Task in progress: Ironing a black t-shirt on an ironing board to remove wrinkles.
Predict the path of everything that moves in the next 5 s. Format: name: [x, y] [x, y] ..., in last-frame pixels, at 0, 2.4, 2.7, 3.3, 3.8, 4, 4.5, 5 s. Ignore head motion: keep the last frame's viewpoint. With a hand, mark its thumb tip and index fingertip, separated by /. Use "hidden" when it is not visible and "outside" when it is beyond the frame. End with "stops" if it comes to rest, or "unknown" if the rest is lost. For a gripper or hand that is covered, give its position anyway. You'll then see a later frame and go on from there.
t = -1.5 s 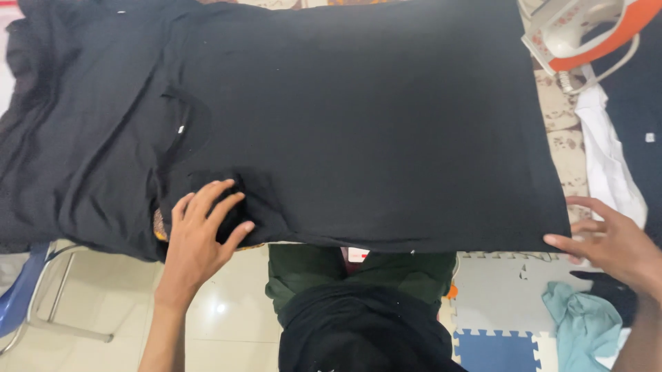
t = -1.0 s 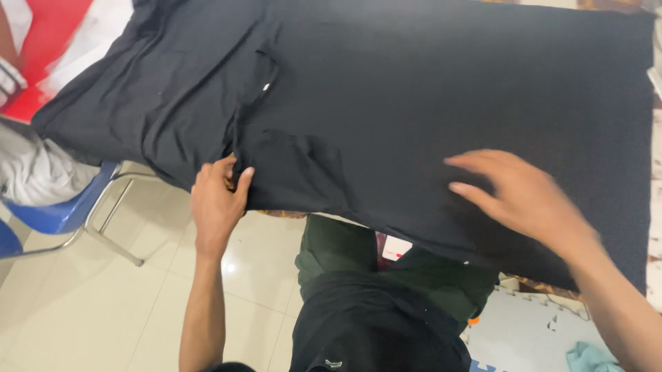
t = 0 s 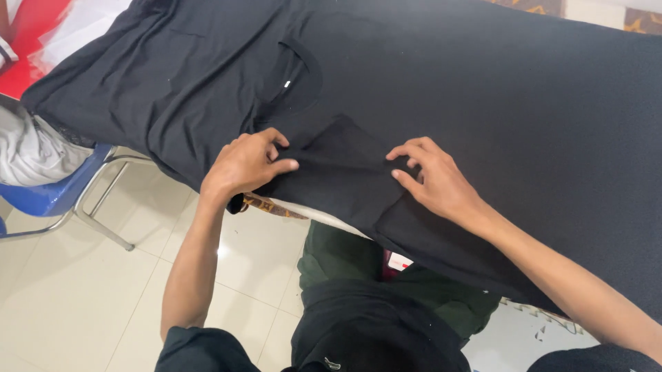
black t-shirt: [460, 160] [455, 157] [455, 159] [443, 165] [450, 166] [451, 165] [453, 162] [455, 161]
white and orange iron: hidden hidden [391, 174] [350, 169] [326, 173] [325, 158] [372, 139] [383, 121]
left hand: [292, 165]/[281, 144] [250, 188]/[242, 167] [250, 182]/[248, 182] [244, 179]/[243, 178] stops

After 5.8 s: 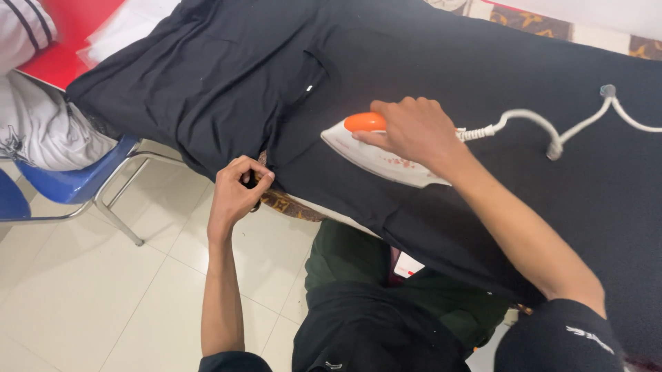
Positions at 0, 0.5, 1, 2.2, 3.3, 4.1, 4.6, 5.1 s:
black t-shirt: [471, 165] [473, 166] [469, 166] [465, 151] [458, 155] [470, 150] [467, 172] [472, 158]
white and orange iron: [388, 148] [371, 163] [398, 192] [470, 160] outside outside outside outside
left hand: [271, 176]/[271, 173] [268, 181]/[268, 179] [269, 181]/[270, 178] [271, 180]/[270, 181] [262, 179]/[257, 185] [328, 48]/[328, 43] outside outside
right hand: [357, 142]/[376, 126] [340, 162]/[353, 142] [380, 205]/[385, 185] [445, 158]/[455, 143] outside outside outside outside

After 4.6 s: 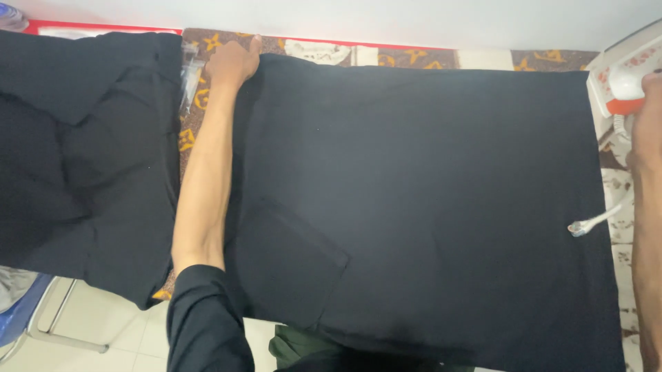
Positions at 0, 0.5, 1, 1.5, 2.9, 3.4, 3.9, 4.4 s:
white and orange iron: [626, 88] [604, 73] [604, 73] [604, 73] [604, 73] [604, 73] [604, 73] hidden
left hand: [258, 39]/[237, 58] [261, 32]/[268, 19] [270, 28]/outside [247, 16]/outside [264, 66]/[248, 60] [258, 76]/[239, 56] [232, 81]/[209, 64] [227, 305]/[214, 293]
right hand: [651, 76]/[647, 74] [531, 47]/[565, 28] [326, 35]/[335, 44] [295, 24]/[298, 36] [339, 71]/[337, 59] [342, 92]/[338, 62] [297, 69]/[300, 50] [241, 71]/[250, 58]

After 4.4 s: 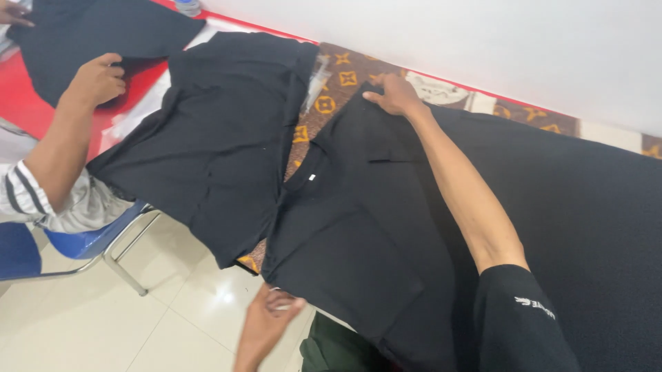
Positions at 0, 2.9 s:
black t-shirt: [476, 253] [231, 142]
left hand: [297, 295]/[285, 281] [212, 66]/[196, 53]
right hand: [364, 92]/[372, 81] [339, 60]/[349, 59]

